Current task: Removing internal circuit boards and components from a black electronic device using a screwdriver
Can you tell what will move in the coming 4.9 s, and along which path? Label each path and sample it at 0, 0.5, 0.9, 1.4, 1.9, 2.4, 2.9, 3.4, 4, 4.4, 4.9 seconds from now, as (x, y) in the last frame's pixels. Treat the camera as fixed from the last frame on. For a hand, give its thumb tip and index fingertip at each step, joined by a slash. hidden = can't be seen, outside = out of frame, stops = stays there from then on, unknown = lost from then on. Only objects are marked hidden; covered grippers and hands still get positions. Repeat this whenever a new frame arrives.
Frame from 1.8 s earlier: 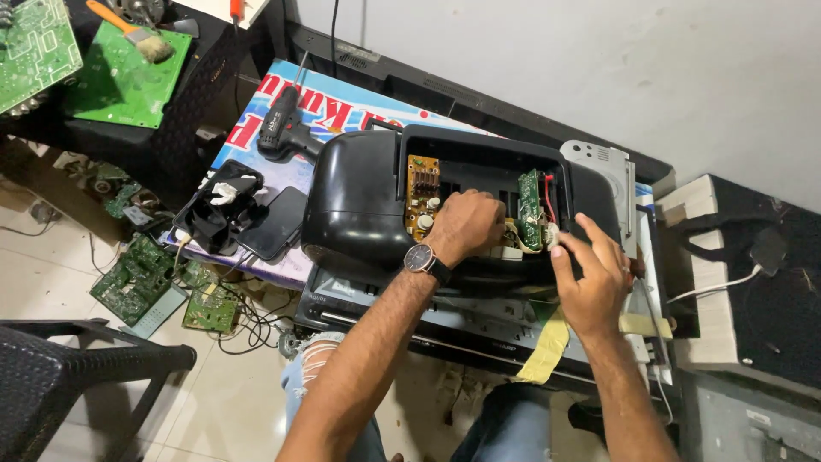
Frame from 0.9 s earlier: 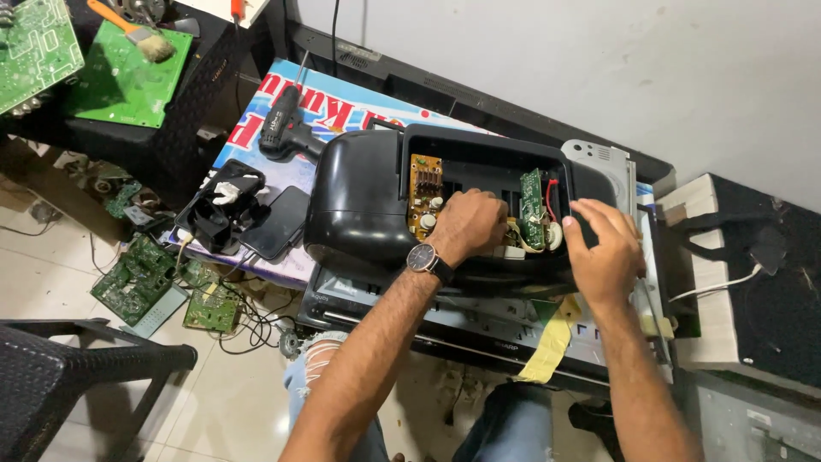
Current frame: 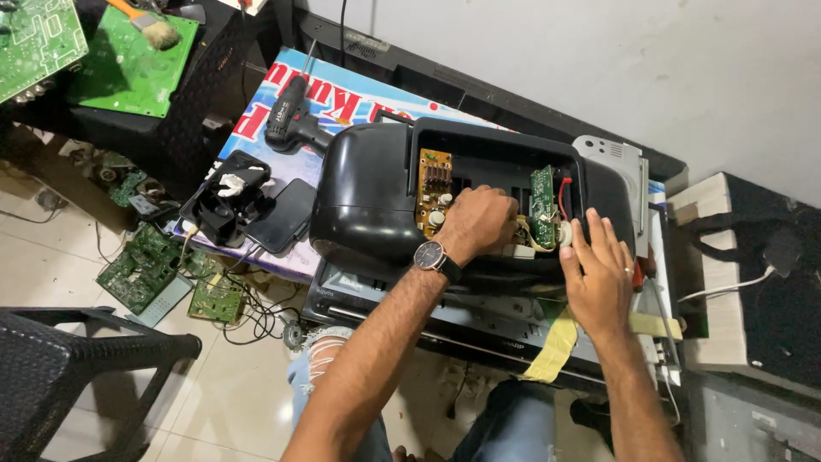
right hand: (562, 248)/(573, 219) (557, 260)/(568, 232) (581, 211)/(593, 188) (567, 191)/(569, 180) (579, 186)/(584, 175) (578, 182)/(573, 173) (573, 184)/(571, 174) (566, 182)/(568, 175) (568, 184)/(568, 179) (568, 181)/(569, 175) (568, 182)/(574, 172)

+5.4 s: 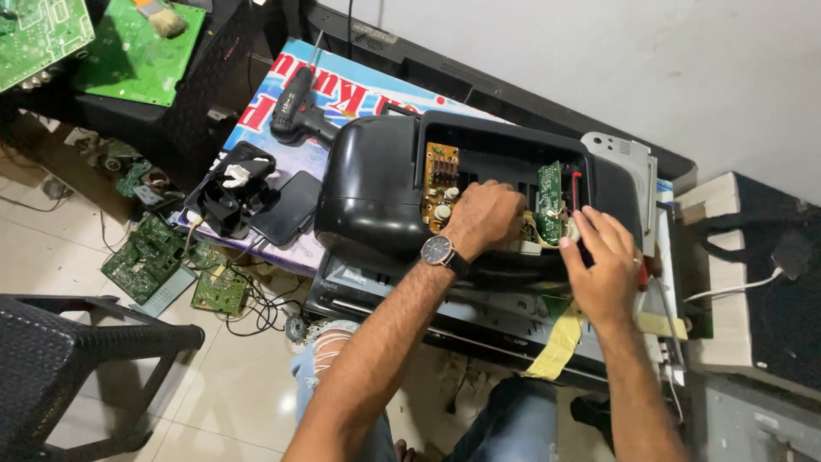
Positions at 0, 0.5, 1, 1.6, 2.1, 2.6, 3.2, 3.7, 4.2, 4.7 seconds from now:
left hand: (516, 216)/(511, 217) (519, 220)/(513, 220) (521, 220)/(513, 220) (522, 221)/(514, 221) (518, 213)/(514, 210) (509, 209)/(504, 207) (498, 233)/(499, 227) (499, 235)/(501, 227) (525, 248)/(530, 249) (534, 261)/(538, 258)
right hand: (569, 238)/(577, 212) (572, 256)/(593, 226) (574, 254)/(594, 225) (578, 262)/(585, 243) (575, 265)/(596, 242) (565, 270)/(593, 242) (547, 276)/(580, 239) (563, 267)/(585, 234) (588, 249)/(607, 216) (574, 252)/(593, 222)

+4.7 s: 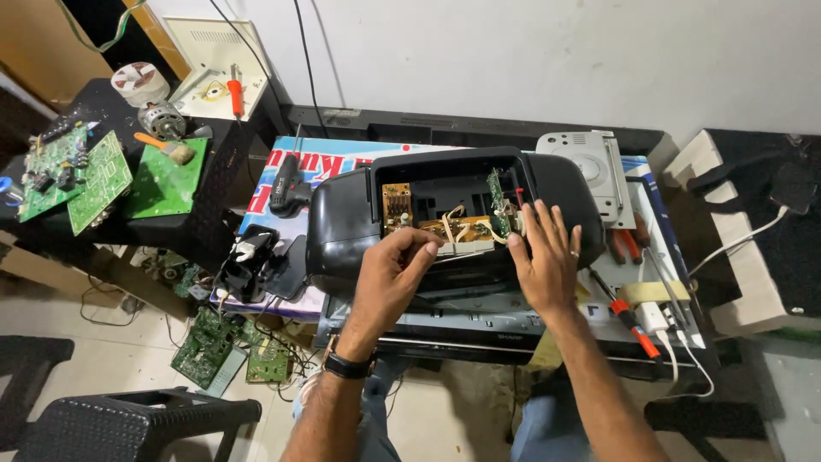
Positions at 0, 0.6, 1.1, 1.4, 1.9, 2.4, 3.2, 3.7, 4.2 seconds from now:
thin screwdriver with red handle: hidden hidden hidden hidden hidden hidden (486, 332) (471, 335) (468, 334)
left hand: (433, 245)/(441, 243) (437, 251)/(445, 248) (452, 254)/(459, 249) (454, 258)/(462, 254) (450, 260)/(457, 255) (467, 267)/(471, 265) (482, 290)/(468, 298) (465, 300)/(457, 299) (459, 297)/(459, 292)
right hand: (510, 237)/(522, 209) (511, 238)/(526, 211) (501, 227)/(524, 199) (502, 236)/(523, 209) (508, 250)/(524, 221) (499, 237)/(518, 207) (685, 450)/(647, 446) unknown

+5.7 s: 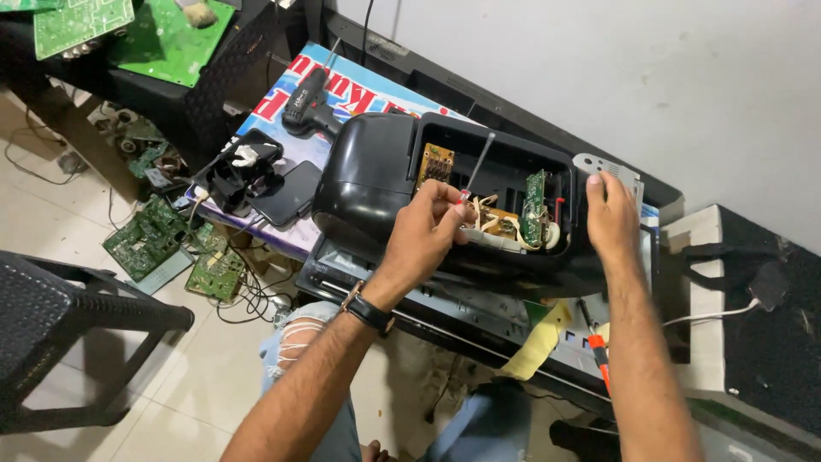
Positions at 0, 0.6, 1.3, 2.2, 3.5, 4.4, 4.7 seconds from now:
thin screwdriver with red handle: (473, 173) (524, 173) stops
left hand: (462, 209)/(462, 200) (497, 179)/(510, 167) (501, 174)/(492, 171) (502, 167)/(494, 174) (506, 161)/(498, 175) (500, 166)/(515, 168) (516, 161)/(508, 176)
right hand: (592, 177)/(597, 173) (580, 188)/(597, 177) stops

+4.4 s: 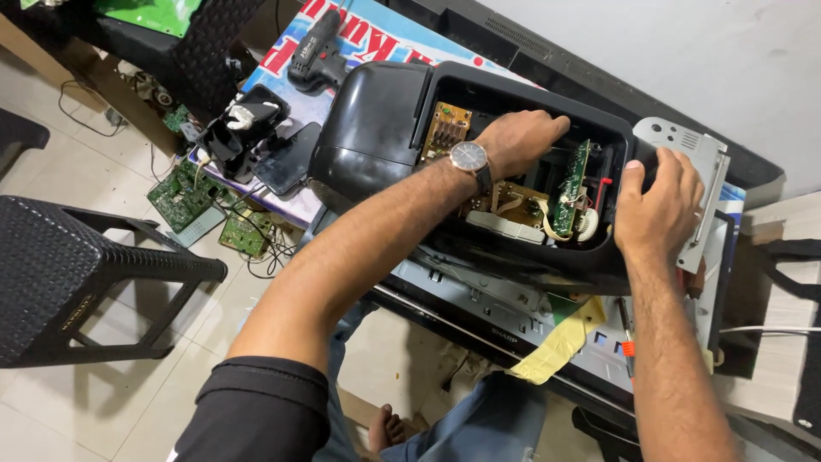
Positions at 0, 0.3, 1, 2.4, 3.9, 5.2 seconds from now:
thin screwdriver with red handle: (557, 145) (556, 146) hidden hidden (596, 202) (510, 264)
left hand: (535, 133)/(553, 136) (555, 127)/(544, 145) (559, 143)/(547, 145) (532, 179)/(523, 196) (583, 203)/(566, 213) (500, 261)/(492, 254)
right hand: (636, 167)/(657, 151) (637, 167)/(658, 150) (636, 166)/(658, 152) (636, 166)/(658, 151) (641, 167)/(662, 153) (604, 328)/(608, 324)

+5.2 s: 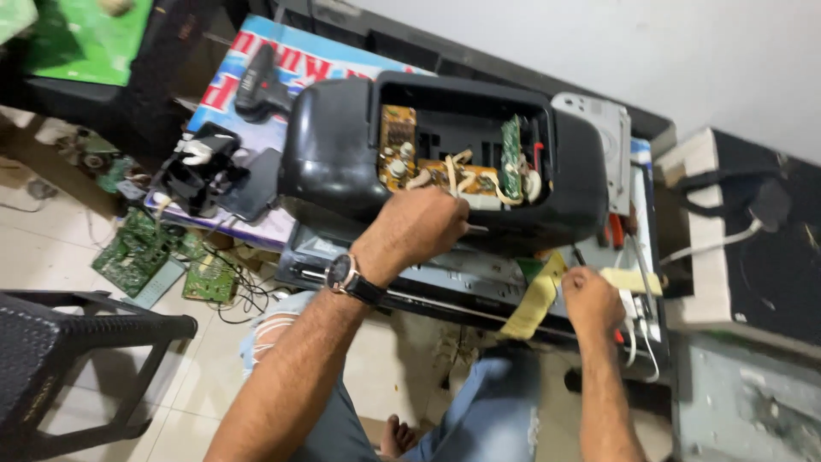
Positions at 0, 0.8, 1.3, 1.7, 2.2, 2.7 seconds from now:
thin screwdriver with red handle: (473, 227) (470, 231) (466, 231) (466, 234) (469, 235) (532, 248)
left hand: (465, 226)/(457, 223) (457, 224)/(445, 229) (451, 220)/(438, 231) (450, 221)/(437, 234) (453, 222)/(436, 234) (526, 261)/(532, 248)
right hand: (566, 279)/(569, 276) (553, 273)/(559, 279) (556, 274)/(566, 276) (555, 272)/(562, 276) (567, 273)/(565, 278) (518, 276)/(513, 273)

